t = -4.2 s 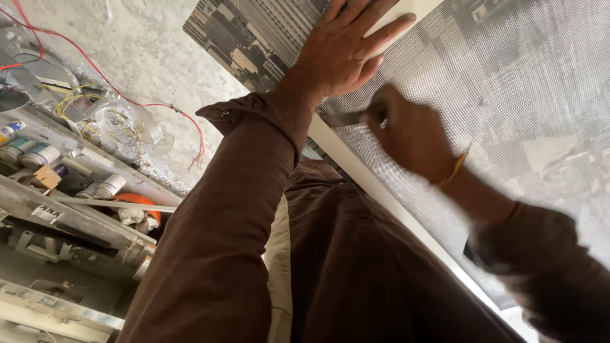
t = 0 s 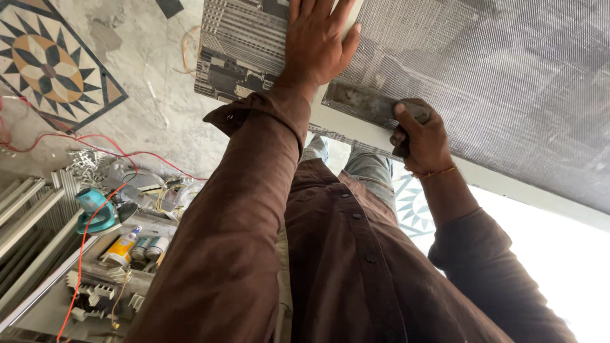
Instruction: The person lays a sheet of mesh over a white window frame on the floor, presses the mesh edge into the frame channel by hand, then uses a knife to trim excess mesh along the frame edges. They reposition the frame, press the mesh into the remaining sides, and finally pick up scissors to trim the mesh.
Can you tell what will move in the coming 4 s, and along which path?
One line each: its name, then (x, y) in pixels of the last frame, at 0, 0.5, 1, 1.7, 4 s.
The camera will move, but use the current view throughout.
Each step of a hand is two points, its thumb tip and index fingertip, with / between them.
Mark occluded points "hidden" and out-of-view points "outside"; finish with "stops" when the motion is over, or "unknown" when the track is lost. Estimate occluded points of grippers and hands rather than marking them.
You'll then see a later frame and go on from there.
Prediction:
metal try square with flat blade: (379, 107) (377, 110) (376, 73) (372, 71) (484, 133)
right hand: (398, 107)/(397, 108) (390, 122)/(387, 122) (387, 75)/(388, 75) (384, 72)/(383, 69) (496, 140)/(498, 141)

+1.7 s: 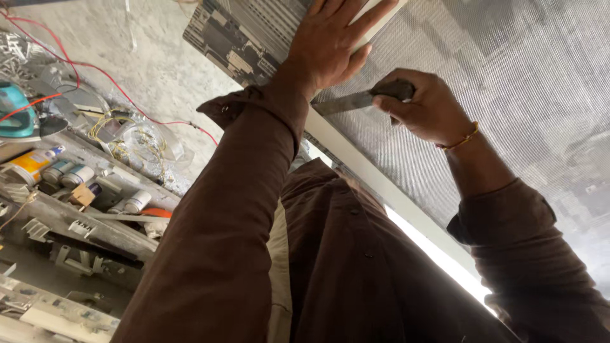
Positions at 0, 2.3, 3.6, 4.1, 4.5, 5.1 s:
metal try square with flat blade: (366, 98) (432, 184) (439, 186) (431, 156) (430, 169) (423, 162)
right hand: (376, 105)/(376, 101) (438, 194)/(439, 195) (442, 189)/(452, 187) (440, 158)/(445, 156) (431, 175)/(441, 169) (425, 168)/(432, 161)

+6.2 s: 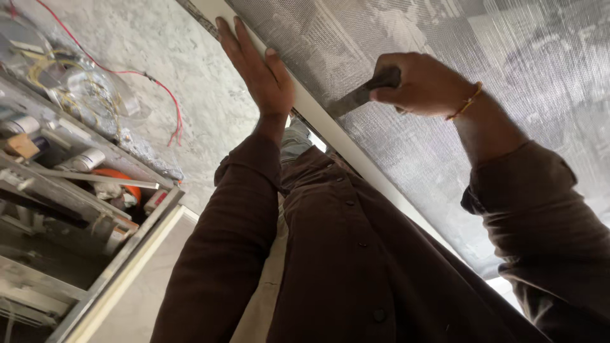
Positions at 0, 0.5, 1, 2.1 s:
metal try square with flat blade: (364, 94) (440, 130) (385, 139) (404, 155)
left hand: (269, 50)/(237, 21) (313, 82)/(288, 46) (377, 133)/(377, 134) (415, 154)/(409, 147)
right hand: (367, 99)/(376, 96) (449, 138)/(443, 138) (342, 161)/(364, 150) (391, 206)/(373, 213)

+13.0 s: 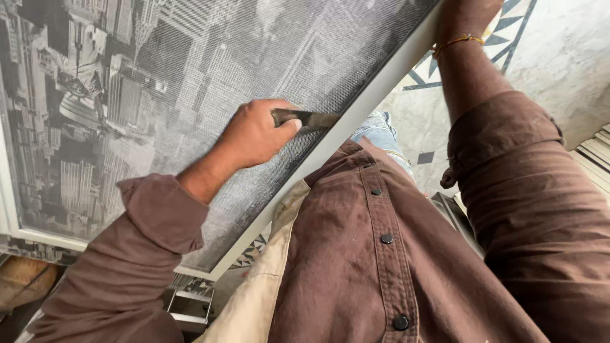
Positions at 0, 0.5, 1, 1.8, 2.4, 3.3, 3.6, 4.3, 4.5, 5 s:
metal try square with flat blade: (303, 119) (306, 91) (310, 54) outside outside outside (368, 17) (350, 54) (324, 64) (330, 36)
left hand: (298, 124)/(298, 115) (298, 88)/(294, 84) (307, 55)/(302, 48) outside outside outside (366, 21)/(359, 17) (348, 62)/(340, 54) (321, 66)/(317, 63) (323, 37)/(318, 31)

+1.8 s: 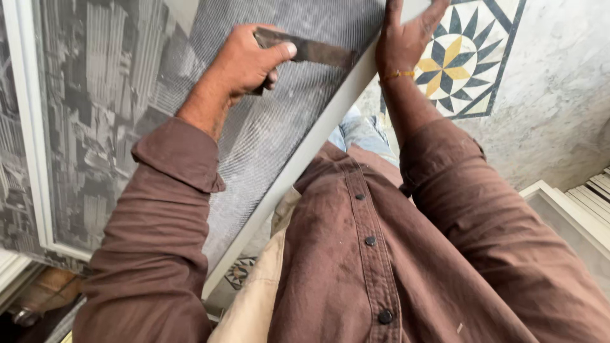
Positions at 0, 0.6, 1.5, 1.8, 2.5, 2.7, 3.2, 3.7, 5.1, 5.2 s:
metal try square with flat blade: (300, 50) (324, 42) (305, 77) (308, 95) (296, 122) (283, 126) (285, 106) (327, 27) (309, 88) (333, 82)
left hand: (290, 51)/(289, 44) (319, 42)/(319, 36) (298, 85)/(299, 81) (304, 99)/(303, 94) (292, 129)/(291, 121) (278, 129)/(279, 124) (277, 108)/(277, 101) (319, 25)/(317, 20) (299, 98)/(309, 96) (313, 107)/(328, 101)

